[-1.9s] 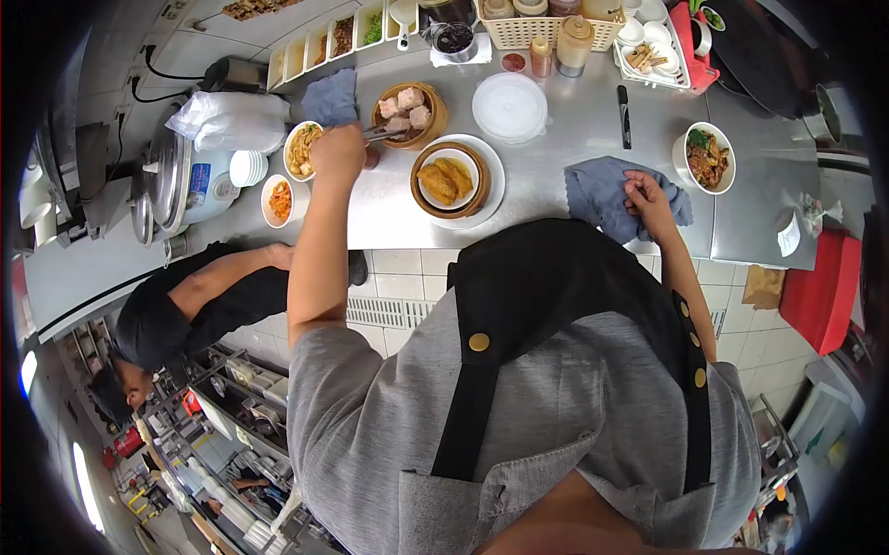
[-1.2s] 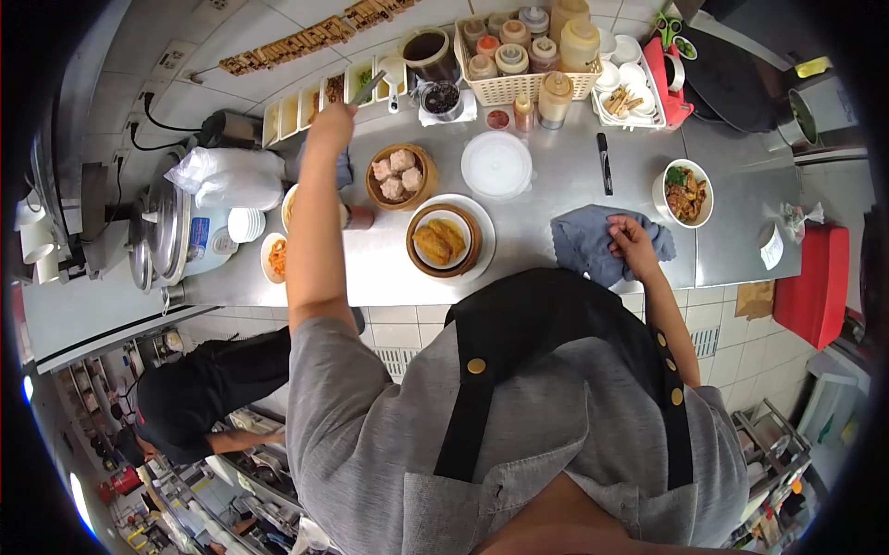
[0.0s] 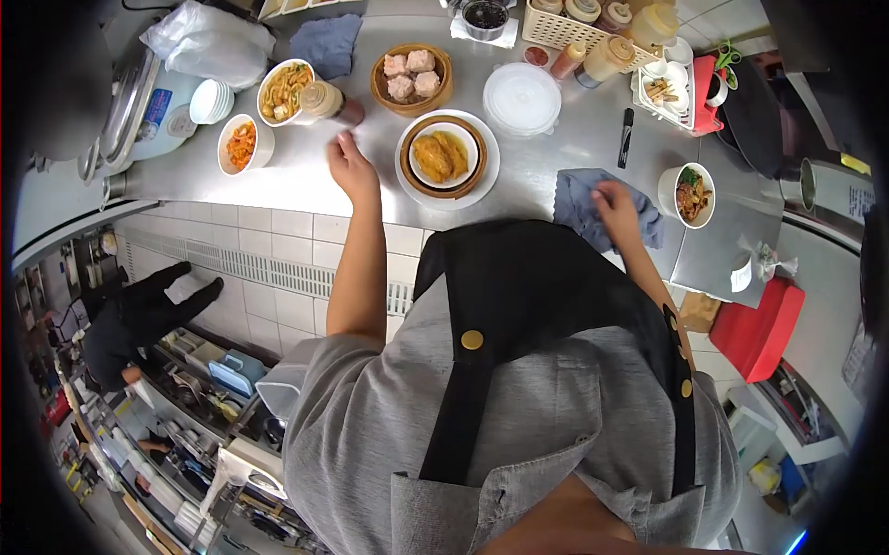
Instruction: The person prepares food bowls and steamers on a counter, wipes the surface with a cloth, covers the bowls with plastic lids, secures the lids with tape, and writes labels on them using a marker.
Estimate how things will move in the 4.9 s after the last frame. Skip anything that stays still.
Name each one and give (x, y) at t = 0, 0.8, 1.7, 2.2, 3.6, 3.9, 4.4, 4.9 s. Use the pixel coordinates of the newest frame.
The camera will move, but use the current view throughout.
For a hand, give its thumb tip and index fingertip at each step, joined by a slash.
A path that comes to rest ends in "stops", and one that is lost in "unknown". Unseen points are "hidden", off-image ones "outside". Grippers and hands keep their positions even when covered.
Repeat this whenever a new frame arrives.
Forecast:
pink pork dumpling: (400, 87) (400, 87) (400, 87) (400, 87) (400, 87) (375, 49) (497, 98) (523, 70)
bamboo steamer of pink dumplings: (413, 79) (413, 79) (413, 79) (413, 79) (408, 72) (397, 40) (520, 90) (535, 61)
bamboo steamer with dish of yellow rolls: (443, 157) (442, 156) (456, 133) (439, 157) (457, 169) stops
left hand: (349, 132)/(350, 133) (397, 133)/(398, 142) (367, 177)/(371, 178) (390, 176)/(391, 166) (380, 67)/(381, 62) (357, 33)/(363, 23) (470, 49)/(476, 36) (486, 32)/(483, 23)
right hand: (595, 192)/(600, 182) (478, 151)/(473, 123) (488, 130)/(494, 107) (473, 153)/(471, 128) (600, 224)/(627, 203) (600, 224)/(627, 203) (638, 103)/(564, 69) (582, 111)/(524, 107)

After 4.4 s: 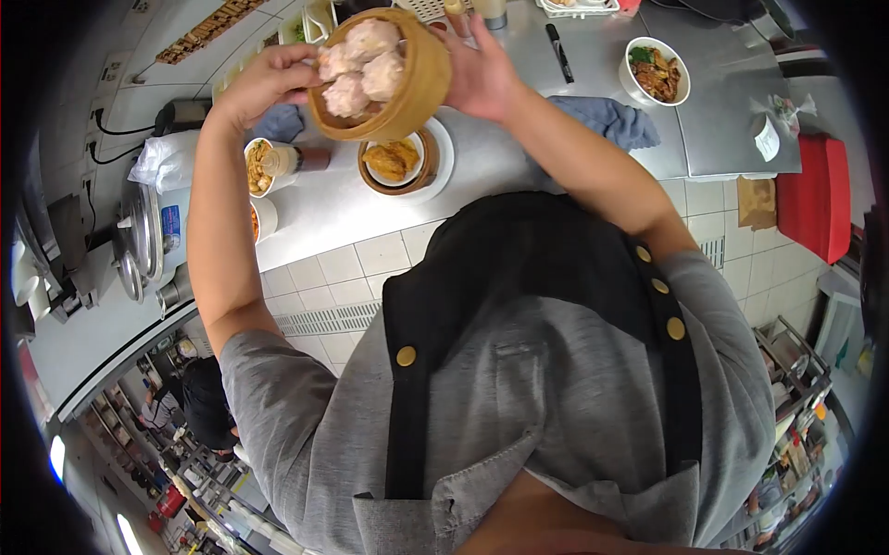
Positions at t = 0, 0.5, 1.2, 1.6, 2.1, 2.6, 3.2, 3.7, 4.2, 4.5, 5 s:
pink pork dumpling: (346, 96) (364, 59) (364, 161) (375, 171) stops
bamboo steamer of pink dumplings: (375, 75) (380, 44) (375, 143) (383, 154) stops
squeeze bottle of red-brown sauce: (296, 160) (296, 160) (296, 160) (296, 160) (296, 160) (286, 161) (309, 171) (288, 154) (321, 141) (303, 165) (307, 129)
left hand: (317, 74)/(327, 58) (326, 52)/(331, 44) (335, 153)/(339, 143) (348, 168)/(348, 155) (316, 168)/(293, 175) (311, 150)/(276, 154) (309, 186)/(299, 151) (293, 155)/(310, 125) (325, 149)/(355, 124) (308, 174)/(334, 149) (323, 128)/(292, 112)
right hand: (479, 12)/(413, 31) (441, 54)/(393, 83) (586, 83)/(571, 82) (599, 95)/(588, 93) (598, 109)/(590, 108) (593, 127)/(585, 125) stops

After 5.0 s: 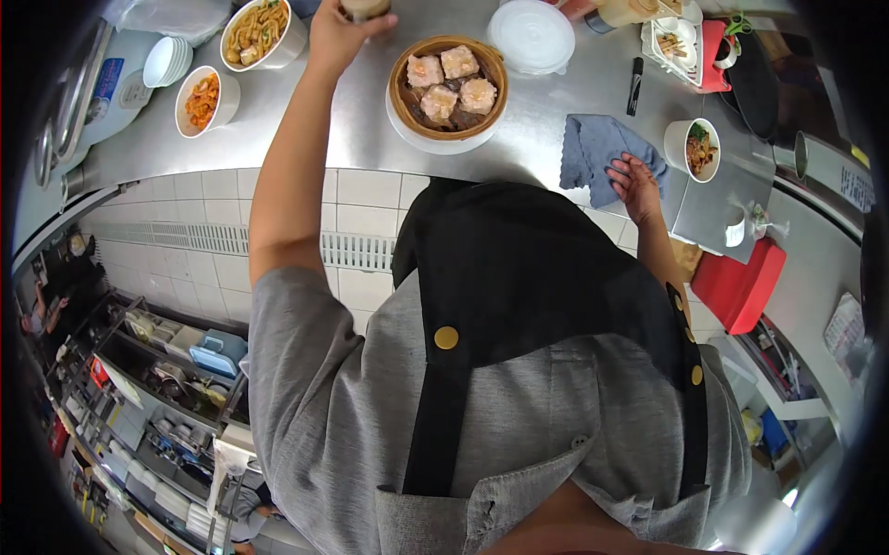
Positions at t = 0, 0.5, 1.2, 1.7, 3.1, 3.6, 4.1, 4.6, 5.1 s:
pink pork dumpling: (439, 103) (439, 103) (440, 105) (441, 119) (799, 142) (761, 84) (778, 99) (778, 99) hidden
bamboo steamer of pink dumplings: (447, 86) (447, 86) (448, 87) (455, 101) (803, 146) (765, 86) (780, 89) stops
bamboo steamer with dish of yellow rolls: hidden hidden hidden hidden (788, 162) (752, 95) (765, 92) stops
white plate: (442, 108) (442, 108) (439, 101) (441, 97) (770, 149) (741, 90) (777, 101) stops
squeeze bottle of red-brown sauce: (365, 8) (373, 3) outside stops
left hand: (390, 17)/outside (357, 55)/(340, 43) (402, 113)/(393, 81) (397, 125)/(392, 87) (795, 122)/(779, 104) (758, 72)/(736, 51) (800, 153)/(806, 155) unknown
right hand: (634, 159)/(622, 155) (574, 127)/(569, 123) (510, 74)/(499, 67) (523, 97)/(516, 82) (814, 170)/(790, 156) (776, 101)/(761, 101) (793, 145)/(784, 141) (823, 190)/(832, 169) (720, 203)/(717, 154)

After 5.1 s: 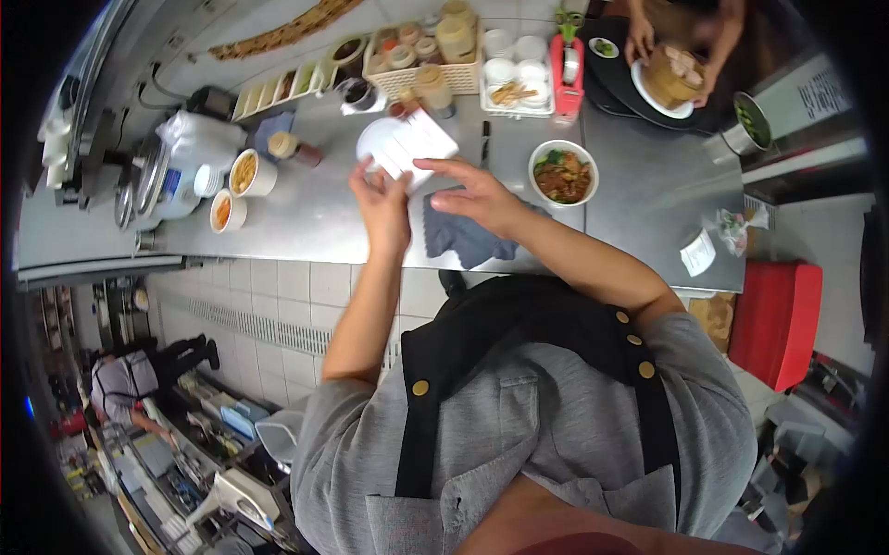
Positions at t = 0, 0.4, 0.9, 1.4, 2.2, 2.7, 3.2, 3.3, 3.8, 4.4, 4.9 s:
squeeze bottle of red-brown sauce: (293, 148) (293, 148) (293, 148) (293, 148) (293, 148) (293, 148) (293, 148) (293, 148) (293, 148) (312, 133) (461, 112)
white paper order ticket: (414, 147) (395, 223) (392, 221) (392, 221) hidden hidden hidden hidden hidden hidden hidden
left hand: (404, 174)/(370, 159) (370, 261)/(359, 241) (391, 252)/(393, 231) (380, 248)/(381, 225) (313, 245)/(299, 228) unknown
right hand: (435, 206)/(419, 166) (410, 238)/(391, 219) stops

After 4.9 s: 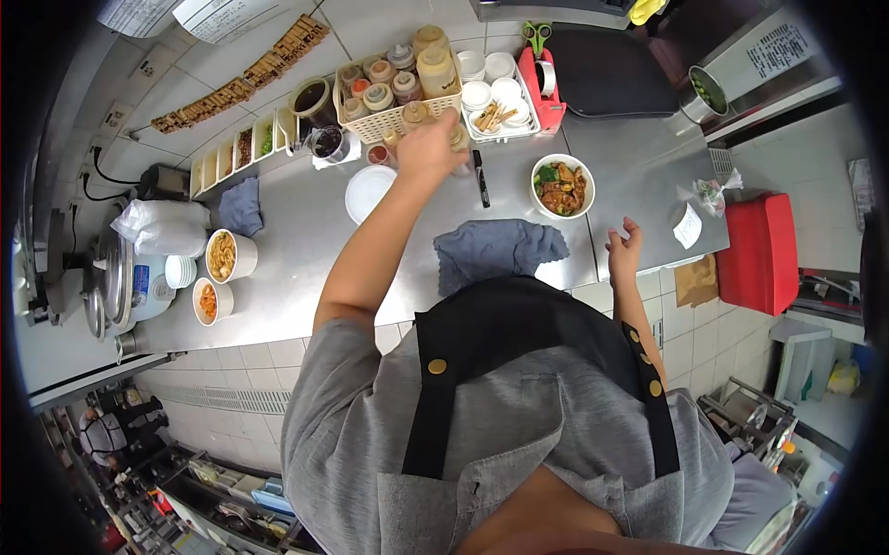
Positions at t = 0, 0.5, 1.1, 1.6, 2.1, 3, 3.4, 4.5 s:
squeeze bottle of red-brown sauce: (457, 147) (450, 120) stops
blue-gray wiping cloth: (497, 251) (497, 251) (500, 247) (286, 287) (319, 222) (248, 343) (249, 322) (300, 221)
stack of round plastic lids: (369, 194) (369, 194) (369, 194) (368, 195) (397, 191) (401, 184) stops
paper bowl of noodles: (226, 255) (226, 255) (226, 255) (226, 255) (226, 255) (226, 253) (274, 255) (337, 264)
left hand: (462, 156)/(452, 124) (403, 136)/(366, 132) (502, 271)/(515, 251) (282, 288)/(280, 291) (328, 218)/(327, 202) (232, 349)/(233, 352) (229, 320)/(233, 317) (310, 252)/(304, 246)
right hand: (613, 229)/(626, 220) (611, 222)/(621, 211) (585, 218)/(592, 199) (358, 243)/(340, 220) (372, 229)/(356, 211) (235, 257)/(242, 252) (288, 254)/(294, 248) (329, 233)/(328, 231)

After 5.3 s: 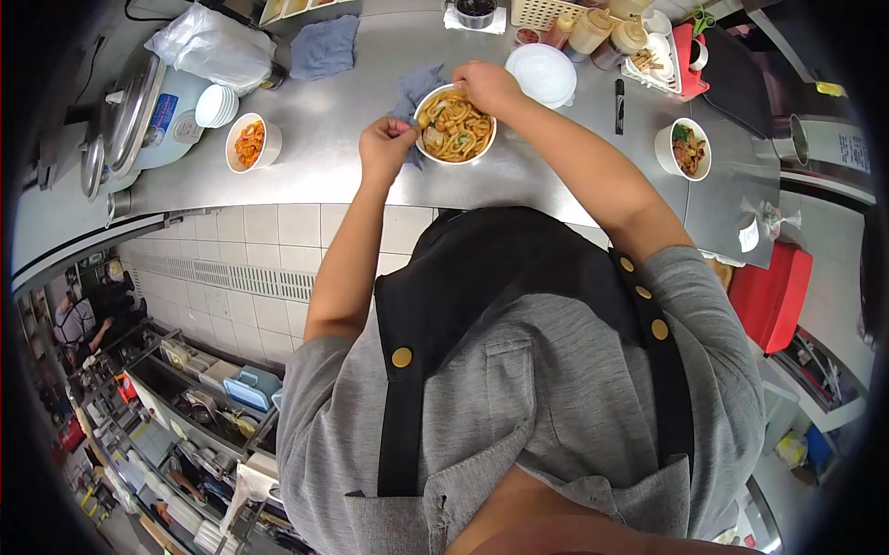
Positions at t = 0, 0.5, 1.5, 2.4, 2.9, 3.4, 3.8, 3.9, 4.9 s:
blue-gray wiping cloth: (414, 104) (401, 115) (393, 99) (392, 135) (249, 242) (249, 156) (348, 104) (354, 103) (345, 137)
paper bowl of noodles: (456, 125) (444, 114) (428, 113) (386, 58) stops
paper bowl of orange-red food: (251, 143) (251, 143) (251, 143) (251, 143) (250, 144) (360, 151) (387, 155) (386, 154) (400, 156)
left hand: (418, 129)/(408, 130) (417, 136)/(409, 142) (388, 129)/(383, 109) (367, 134)/(376, 121) (238, 252)/(240, 247) (247, 145)/(243, 147) (368, 132)/(363, 127) (369, 132)/(362, 126) (368, 159)/(355, 152)
right hand: (457, 85)/(458, 85) (478, 111)/(484, 110) (458, 88)/(450, 101) (425, 72)/(417, 83) (258, 143)/(271, 131) (382, 146)/(392, 140) (382, 118)/(387, 118) (386, 117)/(389, 118) (403, 123)/(401, 121)

